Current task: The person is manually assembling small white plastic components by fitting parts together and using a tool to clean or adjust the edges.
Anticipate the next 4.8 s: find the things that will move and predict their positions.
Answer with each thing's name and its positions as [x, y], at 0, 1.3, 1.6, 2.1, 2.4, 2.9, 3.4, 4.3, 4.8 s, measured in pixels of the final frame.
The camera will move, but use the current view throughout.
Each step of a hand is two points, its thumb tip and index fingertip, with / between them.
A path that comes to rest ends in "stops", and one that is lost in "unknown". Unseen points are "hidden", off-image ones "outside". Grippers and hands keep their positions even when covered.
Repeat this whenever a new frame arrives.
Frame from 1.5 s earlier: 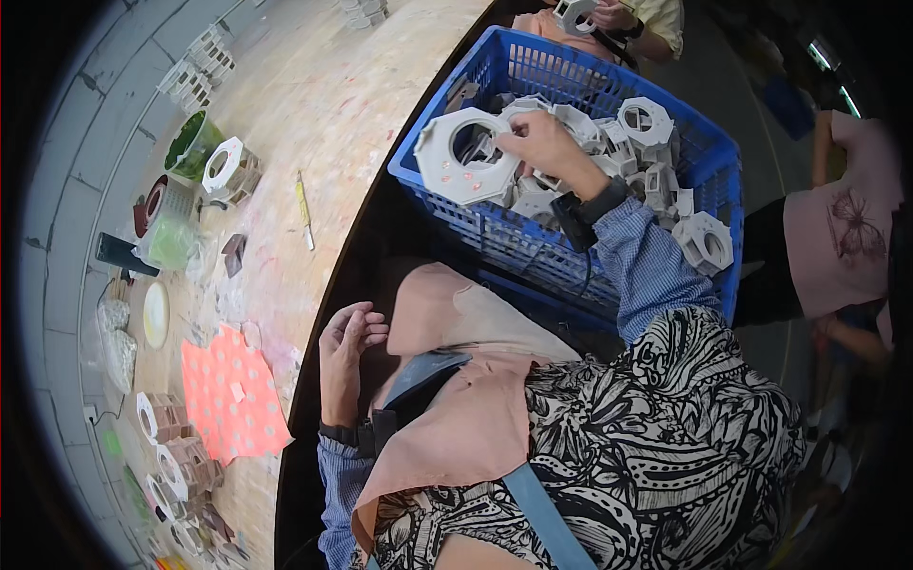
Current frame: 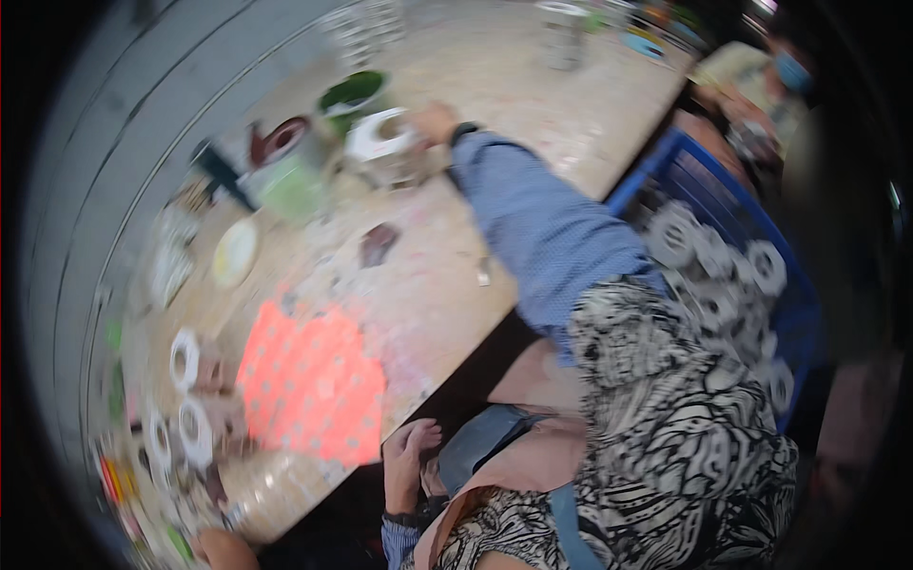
white octagonal plastic part: [382, 135] [361, 152] [361, 152] [361, 152] [361, 152] [361, 152] [361, 152] hidden hidden
white octagonal plastic part: hidden [756, 242] [571, 201] [395, 300] stops
small orange fabric scrap: [322, 385] [322, 385] [322, 385] [322, 385] [332, 389] [351, 397] [406, 410] [424, 417] [425, 425]
left hand: [420, 425]/[433, 425] [474, 413]/[476, 408] [449, 409]/[453, 407] [383, 462]/[385, 455] [318, 396]/[307, 396] [337, 405]/[345, 402] [394, 414]/[391, 405] [413, 422]/[411, 412] [409, 431]/[408, 423]
right hand: [398, 125]/[410, 134] [733, 253]/[735, 242] [597, 240]/[579, 224] [437, 308]/[401, 305] [393, 372]/[356, 362] [372, 406]/[370, 390] [407, 407]/[398, 402] [427, 410]/[416, 404] [432, 412]/[423, 407]

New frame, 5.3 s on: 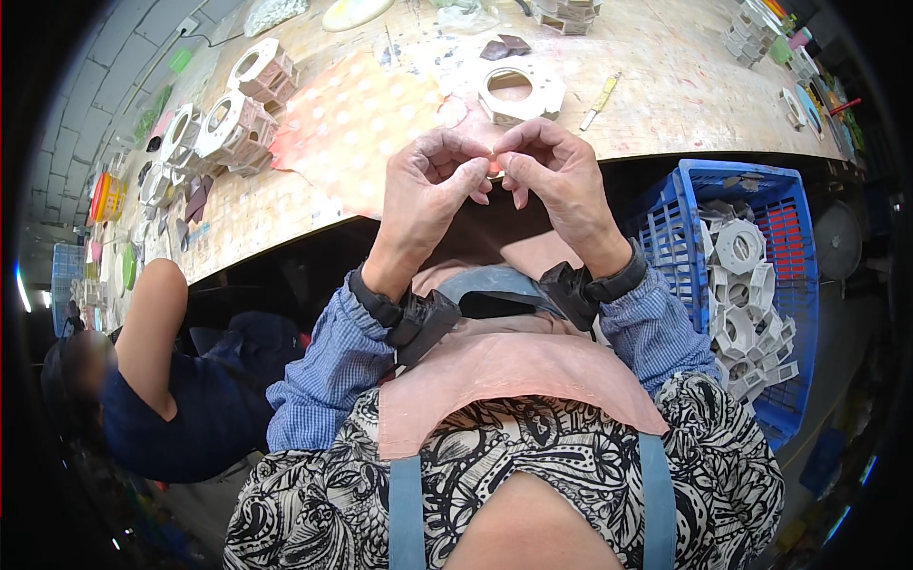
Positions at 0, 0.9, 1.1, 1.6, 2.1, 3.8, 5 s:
small orange fabric scrap: [494, 165] [494, 169] [494, 166] [491, 172] [496, 166] [500, 166] [538, 74]
left hand: [486, 162]/[486, 154] [488, 168]/[487, 161] [486, 165]/[487, 169] [487, 166]/[494, 172] [489, 167]/[494, 169] [490, 168]/[493, 175] [502, 95]/[499, 94]
right hand: [506, 155]/[502, 150] [503, 160]/[496, 157] [503, 158]/[499, 153] [508, 171]/[502, 159] [507, 173]/[505, 156] [508, 181]/[511, 170] [546, 75]/[550, 76]

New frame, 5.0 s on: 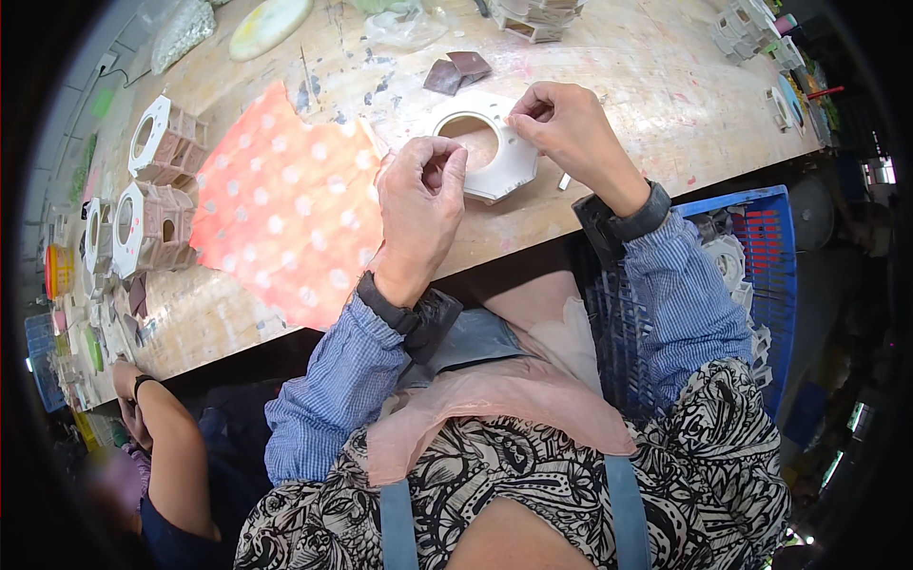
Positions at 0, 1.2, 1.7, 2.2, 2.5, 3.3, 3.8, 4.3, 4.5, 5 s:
left hand: [459, 154]/[454, 150] [463, 154]/[461, 151] [462, 156]/[460, 147] [461, 158]/[459, 149] [464, 155]/[462, 150] [480, 113]/[445, 96] [477, 107]/[454, 98] [474, 110]/[453, 100] [478, 111]/[456, 102] [452, 130]/[455, 115]
right hand: [516, 116]/[521, 114] [498, 115]/[514, 117] [503, 112]/[509, 113] [504, 113]/[514, 114] [497, 112]/[505, 112] [505, 113]/[516, 114] [491, 112]/[504, 107] [486, 112]/[502, 119] [485, 109]/[506, 123] [461, 106]/[479, 116]

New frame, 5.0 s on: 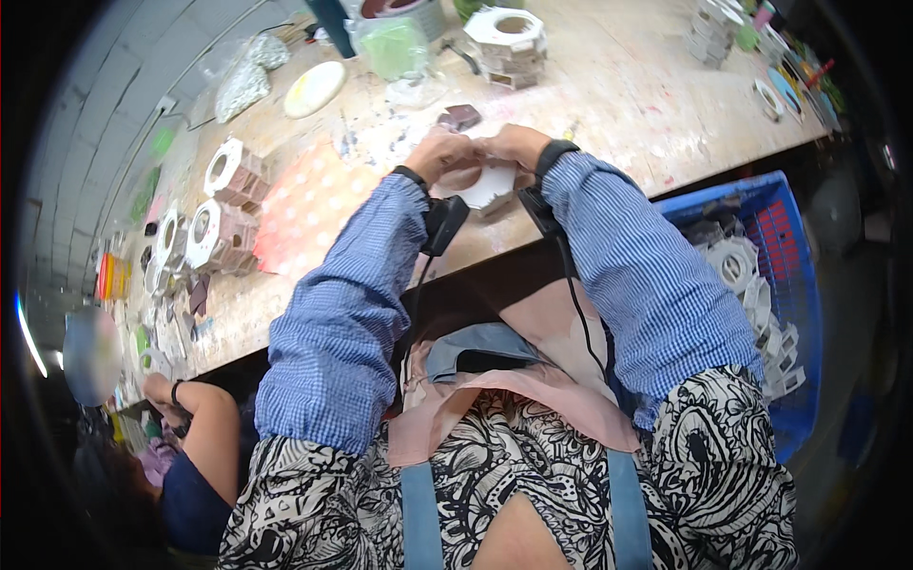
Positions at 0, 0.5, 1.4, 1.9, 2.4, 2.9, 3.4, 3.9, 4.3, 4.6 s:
orange polka-dot fabric sheet: [311, 204] [311, 204] [295, 238] [302, 238] [304, 230] [282, 299] stops
orange polka-dot fabric strip: hidden hidden hidden [389, 240] [412, 244] [441, 274] [379, 238] [382, 290] [396, 312] [365, 274]
left hand: [466, 167]/[468, 155] [410, 162]/[392, 149] [388, 209]/[387, 177] [383, 204]/[379, 174] [386, 201]/[380, 171] [396, 166]/[413, 156] [383, 204]/[389, 193] [416, 267]/[408, 253] [417, 279]/[419, 283] [363, 205]/[375, 209]
right hand: [468, 147]/[487, 155] [519, 138]/[535, 122] [401, 185]/[406, 177] [392, 195]/[391, 191] [482, 195]/[491, 197] [486, 193]/[489, 197] [417, 262]/[426, 265] [428, 271]/[437, 272] [434, 286]/[431, 283] [467, 228]/[463, 228]

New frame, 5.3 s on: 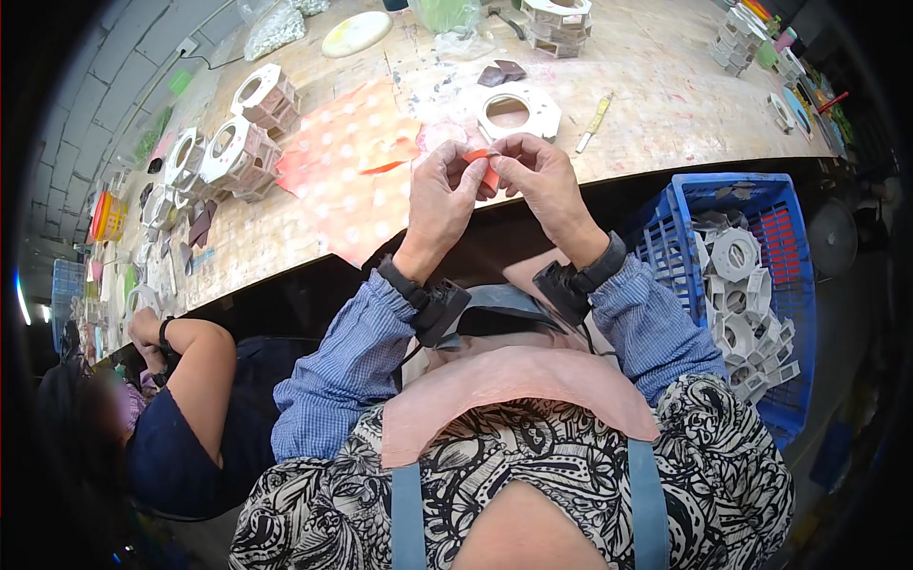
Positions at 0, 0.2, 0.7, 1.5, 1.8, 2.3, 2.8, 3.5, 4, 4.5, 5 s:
small orange fabric scrap: [484, 165] [491, 177] [495, 190] [493, 193] [495, 189] [484, 189] [483, 192] [487, 197] [484, 202] [483, 203] [485, 213]
left hand: [486, 163]/[486, 161] [486, 169]/[486, 160] [482, 184]/[487, 175] [480, 183]/[481, 174] [484, 187]/[484, 180] [470, 184]/[476, 176] [481, 187]/[481, 182] [483, 195]/[492, 212] [481, 200]/[485, 210] [477, 198]/[481, 206] [475, 205]/[482, 212]
right hand: [499, 160]/[490, 151] [507, 162]/[500, 159] [511, 168]/[501, 169] [514, 178]/[504, 173] [509, 172]/[499, 168] [497, 190]/[498, 183] [496, 189]/[495, 184] [501, 195]/[498, 185] [497, 205]/[499, 193] [494, 203]/[494, 196] [500, 212]/[500, 204]

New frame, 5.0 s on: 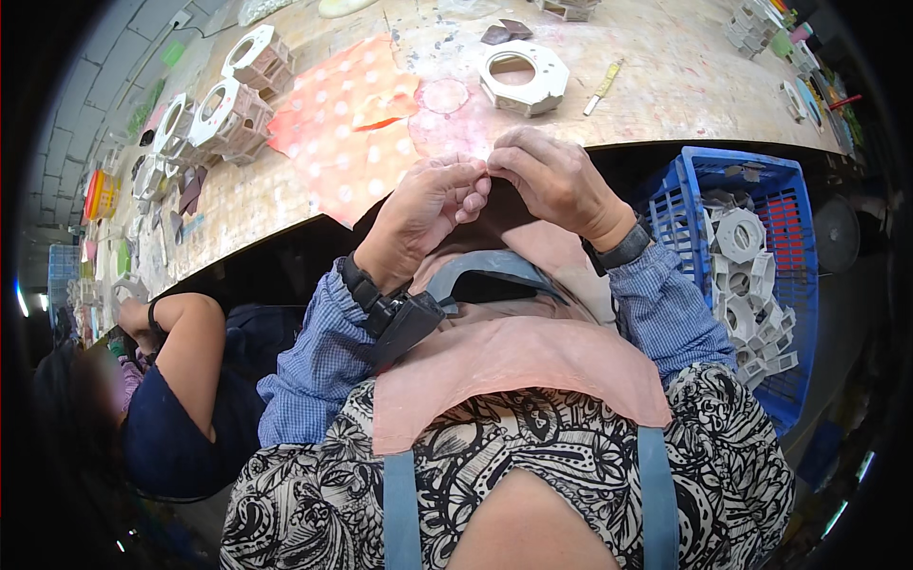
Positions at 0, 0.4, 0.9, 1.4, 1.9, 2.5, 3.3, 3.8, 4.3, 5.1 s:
small orange fabric scrap: [486, 170] [489, 169] [480, 162] [482, 162] [486, 168] [494, 165] [528, 120] [547, 74] [547, 77] [546, 82]
left hand: [476, 161]/[483, 170] [488, 170]/[488, 171] [472, 159]/[474, 162] [482, 168]/[482, 164] [480, 173]/[478, 175] [488, 173]/[486, 170] [520, 126]/[516, 121] [506, 102]/[504, 96] [508, 103]/[506, 97] [540, 85]/[535, 82]
right hand: [503, 169]/[503, 161] [502, 170]/[505, 163] [496, 170]/[493, 160] [496, 170]/[496, 163] [500, 171]/[502, 162] [505, 167]/[492, 170] [537, 122]/[538, 117] [556, 71]/[560, 64] [558, 77]/[552, 71] [556, 81]/[553, 79]

